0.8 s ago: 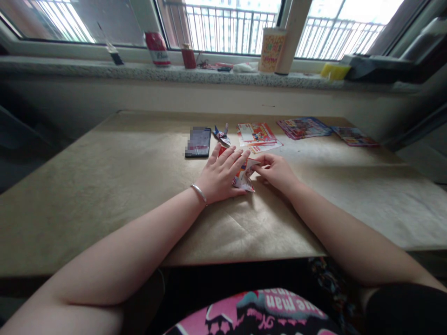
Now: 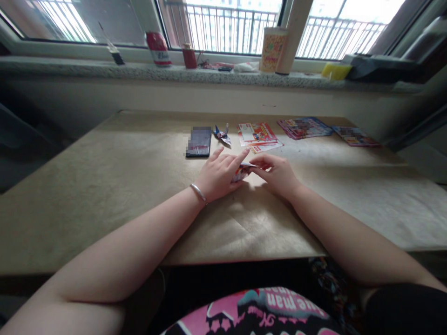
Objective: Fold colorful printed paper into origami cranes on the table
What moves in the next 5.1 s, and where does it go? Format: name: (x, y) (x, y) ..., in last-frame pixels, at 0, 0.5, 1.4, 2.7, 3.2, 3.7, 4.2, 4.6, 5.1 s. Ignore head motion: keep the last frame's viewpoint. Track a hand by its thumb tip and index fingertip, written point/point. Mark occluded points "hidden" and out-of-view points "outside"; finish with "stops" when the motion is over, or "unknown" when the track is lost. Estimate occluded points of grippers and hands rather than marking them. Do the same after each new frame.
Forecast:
folded colorful printed paper: (242, 171) (245, 174) (246, 165) (240, 164) (237, 158) (237, 156) (238, 157) (240, 156) (243, 158)
left hand: (243, 181)/(247, 150) (240, 187)/(253, 156) (242, 177)/(246, 146) (242, 169)/(242, 161) (243, 166)/(238, 167) (242, 166)/(242, 166) (239, 164)/(241, 164) (243, 166)/(241, 167) (241, 166)/(239, 168)
right hand: (250, 169)/(250, 166) (254, 162)/(259, 163) (258, 157)/(259, 161) (249, 166)/(248, 165) (249, 166)/(246, 165) (248, 168)/(248, 168) (250, 166)/(251, 167) (249, 170)/(249, 169) (251, 167)/(250, 168)

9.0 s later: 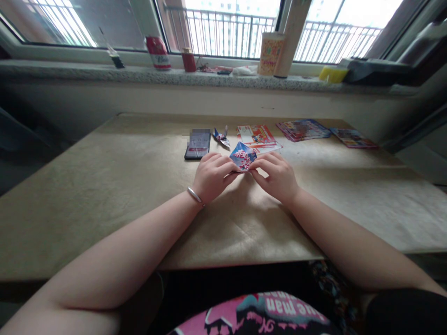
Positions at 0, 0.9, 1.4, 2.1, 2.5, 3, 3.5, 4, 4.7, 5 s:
folded colorful printed paper: (243, 157) (247, 150) (247, 159) (247, 153) (251, 156) (251, 162) (249, 161) (250, 160) (249, 159) (248, 163)
left hand: (243, 172)/(236, 174) (226, 161)/(229, 163) (229, 165)/(235, 167) (225, 165)/(233, 158) (229, 172)/(238, 168) (238, 186)/(242, 174) (241, 187)/(243, 174) (237, 186)/(242, 178) (237, 171)/(240, 161) (236, 175)/(238, 170)
right hand: (252, 169)/(250, 171) (259, 164)/(259, 164) (256, 162)/(262, 156) (256, 164)/(260, 153) (258, 172)/(258, 166) (256, 175)/(255, 170) (254, 176)/(252, 173) (257, 170)/(259, 170) (260, 168)/(266, 168) (257, 169)/(262, 166)

